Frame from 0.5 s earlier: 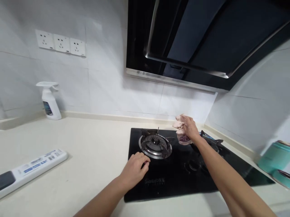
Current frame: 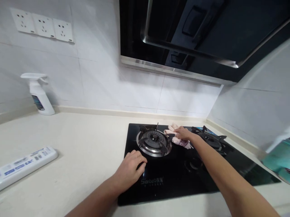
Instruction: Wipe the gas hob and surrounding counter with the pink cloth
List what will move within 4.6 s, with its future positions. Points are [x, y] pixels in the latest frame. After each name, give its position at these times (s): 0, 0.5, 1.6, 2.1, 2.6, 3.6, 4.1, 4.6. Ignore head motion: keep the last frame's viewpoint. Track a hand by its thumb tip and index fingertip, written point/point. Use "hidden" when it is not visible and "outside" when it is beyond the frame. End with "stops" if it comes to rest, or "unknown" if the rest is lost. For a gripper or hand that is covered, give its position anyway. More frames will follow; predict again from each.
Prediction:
pink cloth with purple print: [178, 136] [180, 149] [149, 189] outside [189, 211] [161, 193] outside [252, 213]
left hand: [144, 163]/[147, 165] [145, 160]/[147, 161] [144, 154]/[146, 155] [143, 153]/[143, 155] [145, 154]/[144, 157] [141, 149]/[143, 150] [138, 147]/[140, 148] [140, 150]/[142, 151]
right hand: [174, 136]/[174, 133] [177, 152]/[178, 151] [138, 209]/[147, 202] outside unknown

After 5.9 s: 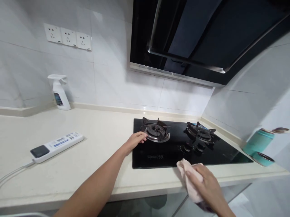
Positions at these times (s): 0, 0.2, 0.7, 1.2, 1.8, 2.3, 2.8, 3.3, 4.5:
pink cloth with purple print: [192, 181] [176, 179] [134, 184] [117, 183] [121, 157] [124, 131] [111, 147] [76, 180] [149, 184]
left hand: [147, 135]/[148, 137] [148, 137]/[149, 139] [150, 147]/[151, 143] [131, 197]/[129, 163] [129, 152]/[129, 142] [132, 129]/[129, 123] [118, 145]/[118, 137] [81, 174]/[91, 159] [145, 201]/[149, 188]
right hand: [190, 172]/[191, 175] [165, 173]/[171, 175] [112, 187]/[118, 171] [155, 153]/[151, 153] [174, 161]/[172, 153] [174, 164]/[171, 156] [173, 163]/[171, 155] [173, 161]/[171, 152] [175, 161]/[173, 153]

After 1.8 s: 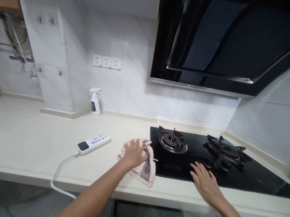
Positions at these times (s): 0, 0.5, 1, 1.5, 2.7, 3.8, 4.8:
pink cloth with purple print: [140, 160] [142, 137] [132, 150] [107, 172] [167, 192] [140, 186] [161, 188]
left hand: [148, 157]/[147, 147] [149, 135]/[147, 129] [138, 149]/[138, 141] [111, 167]/[117, 157] [162, 208]/[166, 196] [140, 203]/[147, 179] outside
right hand: [192, 174]/[190, 166] [193, 177]/[189, 168] [192, 177]/[189, 167] [192, 174]/[189, 164] [194, 174]/[192, 165] [193, 174]/[191, 165] [150, 208]/[149, 182]

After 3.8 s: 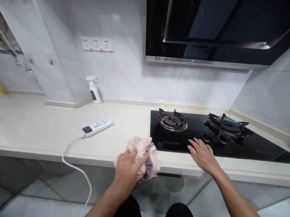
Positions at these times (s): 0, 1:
pink cloth with purple print: [140, 159] [158, 160]
left hand: [141, 171]/[146, 154] outside
right hand: [190, 148]/[189, 141] [149, 175]/[147, 156]

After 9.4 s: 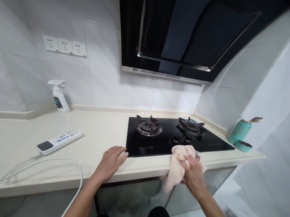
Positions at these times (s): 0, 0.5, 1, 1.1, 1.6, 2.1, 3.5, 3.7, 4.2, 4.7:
pink cloth with purple print: [182, 165] [220, 203] [225, 156] [223, 158] [210, 159] [143, 169] [130, 163] [125, 166] [127, 164] [128, 164]
left hand: [126, 154]/[127, 151] [126, 155]/[126, 150] [125, 155]/[124, 149] [125, 155]/[124, 150] [127, 156]/[126, 150] [125, 153]/[127, 149] [118, 149]/[120, 143] [114, 153]/[115, 147] [133, 168]/[131, 154] [131, 172]/[131, 155]
right hand: [182, 171]/[181, 161] [230, 191]/[226, 194] [226, 151]/[227, 150] [224, 152]/[225, 151] [209, 150]/[207, 146] [140, 167]/[136, 157] [118, 161]/[117, 156] [114, 166]/[113, 157] [151, 139]/[149, 139] [155, 130]/[155, 133]

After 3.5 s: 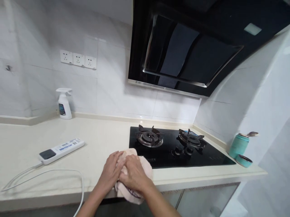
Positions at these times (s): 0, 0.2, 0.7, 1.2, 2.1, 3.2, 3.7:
pink cloth with purple print: [134, 175] [129, 179] [130, 177] [131, 176] [132, 177] [150, 153] [139, 154]
left hand: [122, 159]/[123, 153] [119, 163]/[119, 157] [136, 181]/[135, 165] [134, 186]/[134, 166] [135, 191]/[136, 168] [154, 153]/[152, 148] [142, 156]/[139, 148]
right hand: [121, 173]/[121, 168] [118, 178]/[117, 167] [154, 150]/[153, 150] [158, 141]/[157, 143] [153, 149]/[146, 148] [179, 160]/[178, 164] [179, 160]/[178, 164]

